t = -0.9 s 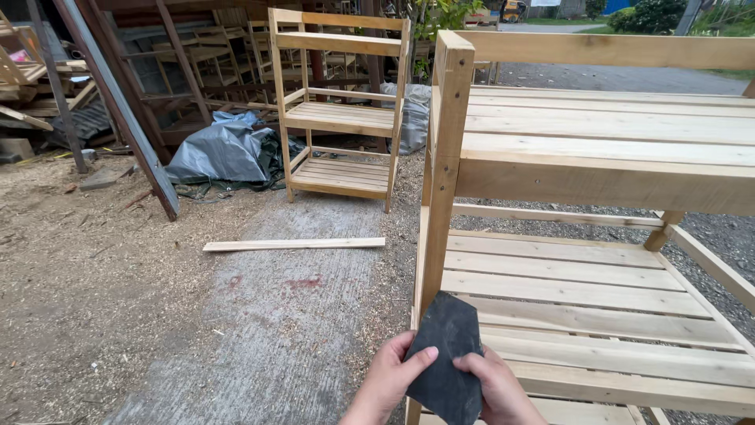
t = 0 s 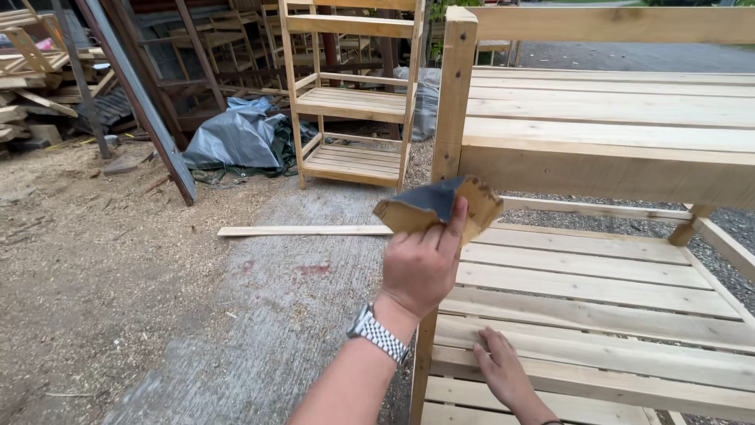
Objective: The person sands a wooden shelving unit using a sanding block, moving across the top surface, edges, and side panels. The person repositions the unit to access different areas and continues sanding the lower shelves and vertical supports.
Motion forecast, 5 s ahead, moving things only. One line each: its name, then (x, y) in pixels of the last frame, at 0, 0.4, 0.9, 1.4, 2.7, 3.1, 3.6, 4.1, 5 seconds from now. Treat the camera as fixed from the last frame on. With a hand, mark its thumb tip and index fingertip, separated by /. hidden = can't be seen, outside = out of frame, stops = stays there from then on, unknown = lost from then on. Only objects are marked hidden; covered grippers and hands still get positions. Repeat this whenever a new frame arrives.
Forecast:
black and yellow sandpaper sheet: (438, 208) (422, 193) (422, 223) (418, 274) (424, 307) (479, 407) (548, 348) (541, 359) (567, 349)
left hand: (451, 249)/(456, 205) (439, 240)/(436, 196) (436, 254)/(447, 216) (430, 284)/(452, 257) (419, 335)/(440, 315) (472, 412)/(465, 422) (442, 349)/(443, 343) (463, 299)/(445, 304) (441, 298)/(436, 297)
right hand: (467, 334)/(473, 316) (466, 337)/(472, 321) (466, 337)/(469, 322) (469, 332)/(468, 321) (482, 342)/(479, 333) (521, 368)/(505, 348) (556, 376)/(565, 350) (549, 377)/(533, 335) (556, 368)/(577, 333)

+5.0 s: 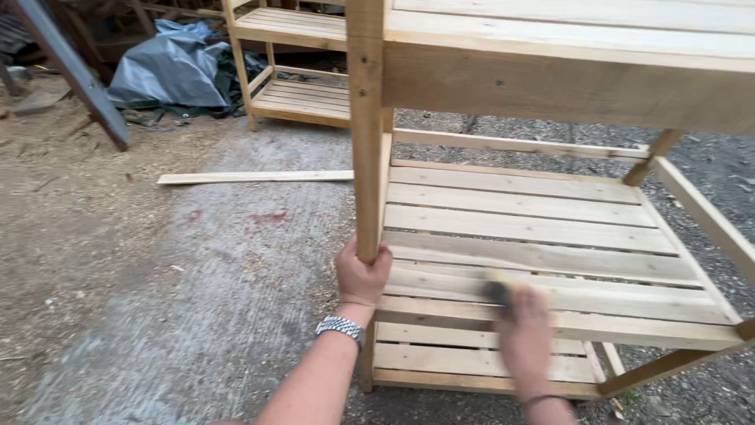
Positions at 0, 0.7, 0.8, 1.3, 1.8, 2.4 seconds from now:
black and yellow sandpaper sheet: (507, 289) (443, 284) (403, 289) (443, 282) (501, 292) (574, 307)
left hand: (384, 245)/(379, 244) (378, 253)/(371, 251) (377, 250)/(371, 249) (387, 254)/(379, 249) (386, 252)/(377, 255) (376, 256)/(368, 256)
right hand: (495, 308)/(518, 275) (431, 304)/(453, 278) (383, 311)/(391, 282) (419, 286)/(433, 264) (477, 290)/(487, 283) (552, 313)/(566, 300)

